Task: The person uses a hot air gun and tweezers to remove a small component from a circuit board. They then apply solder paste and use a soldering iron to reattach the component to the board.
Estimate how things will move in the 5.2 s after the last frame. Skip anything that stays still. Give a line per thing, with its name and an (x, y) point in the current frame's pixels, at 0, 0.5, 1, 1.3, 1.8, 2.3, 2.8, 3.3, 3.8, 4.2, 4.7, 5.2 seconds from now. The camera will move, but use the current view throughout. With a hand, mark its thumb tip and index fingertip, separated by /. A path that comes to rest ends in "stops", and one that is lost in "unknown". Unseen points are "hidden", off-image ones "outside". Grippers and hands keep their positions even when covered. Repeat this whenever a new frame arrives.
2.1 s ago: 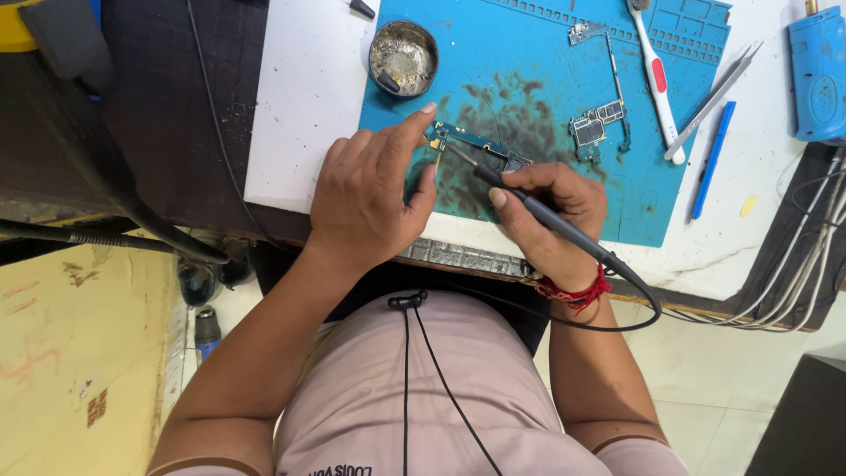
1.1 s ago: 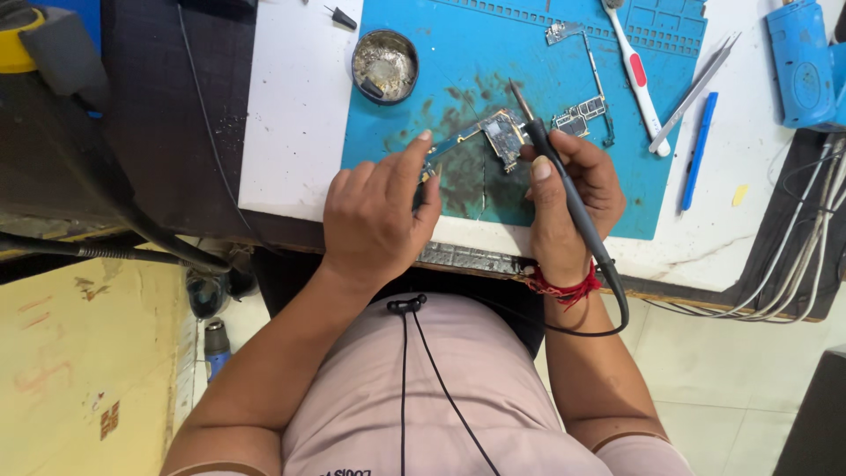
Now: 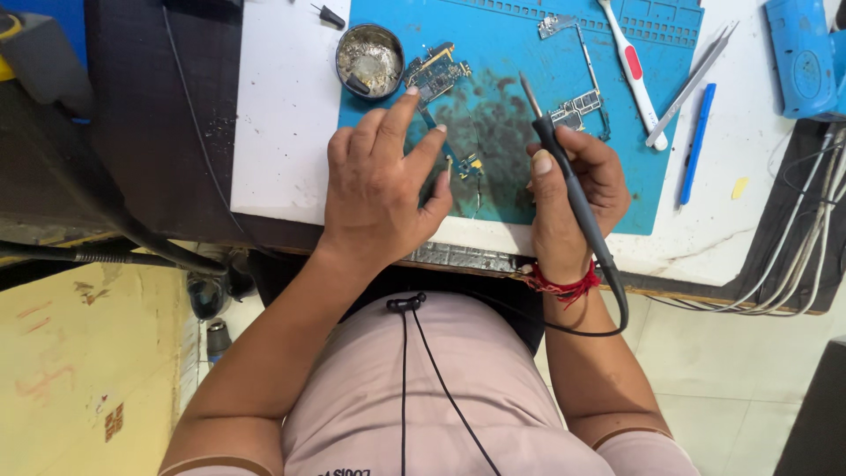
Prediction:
dark gray soldering iron: (570, 178) (539, 248) (537, 242) stops
left hand: (440, 178)/(439, 134) (457, 200)/(458, 173) stops
right hand: (544, 157)/(560, 137) (508, 209)/(524, 204) (503, 207)/(519, 203) stops

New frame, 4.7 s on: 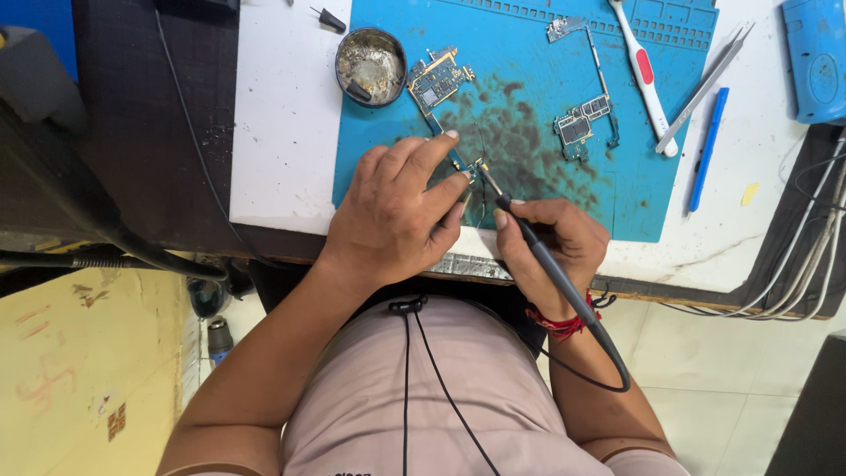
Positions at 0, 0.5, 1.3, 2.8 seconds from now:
dark gray soldering iron: (539, 251) (539, 251) (538, 252) (597, 234)
right hand: (504, 213)/(518, 210) (505, 212)/(517, 209) (505, 212)/(519, 208) (549, 188)/(557, 186)

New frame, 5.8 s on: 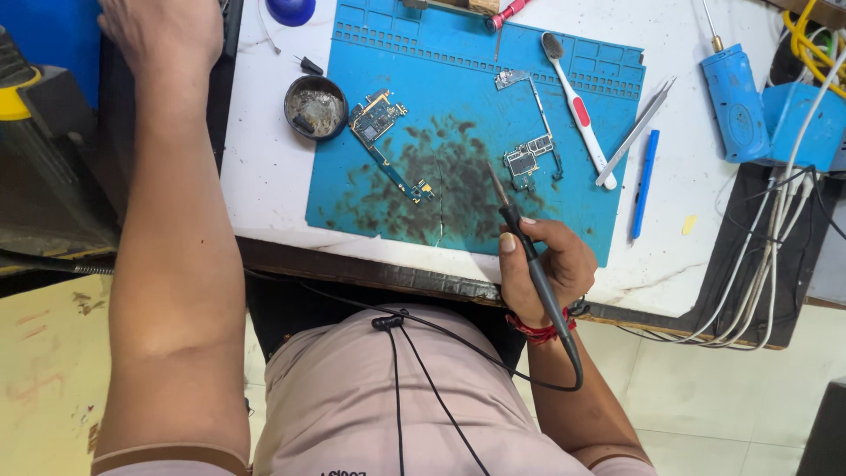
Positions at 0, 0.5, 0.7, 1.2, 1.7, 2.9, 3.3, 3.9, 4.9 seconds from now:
dark gray soldering iron: (531, 258) (504, 251) (485, 250) (481, 251) (484, 253) stops
right hand: (510, 233)/(527, 222) (475, 221)/(488, 209) (455, 222)/(467, 212) (452, 224)/(463, 216) (453, 226)/(463, 217) (458, 225)/(471, 217) stops

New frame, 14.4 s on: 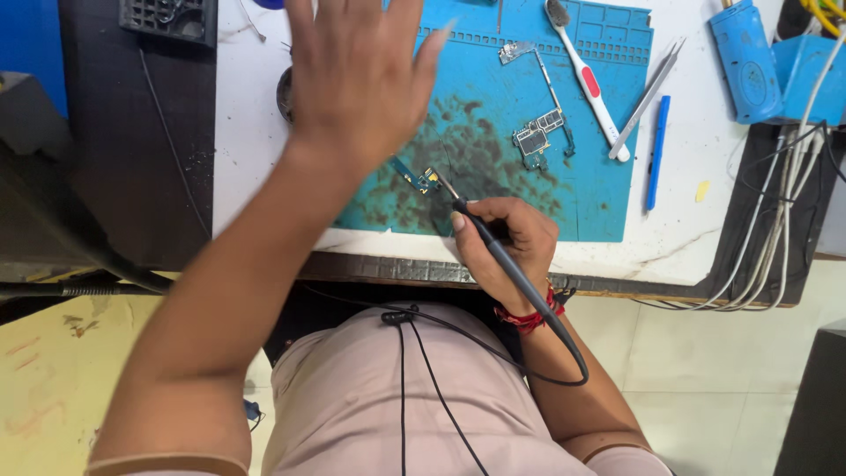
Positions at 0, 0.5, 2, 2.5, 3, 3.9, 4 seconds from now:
left hand: (411, 68)/(405, 21) (437, 84)/(403, 14) unknown

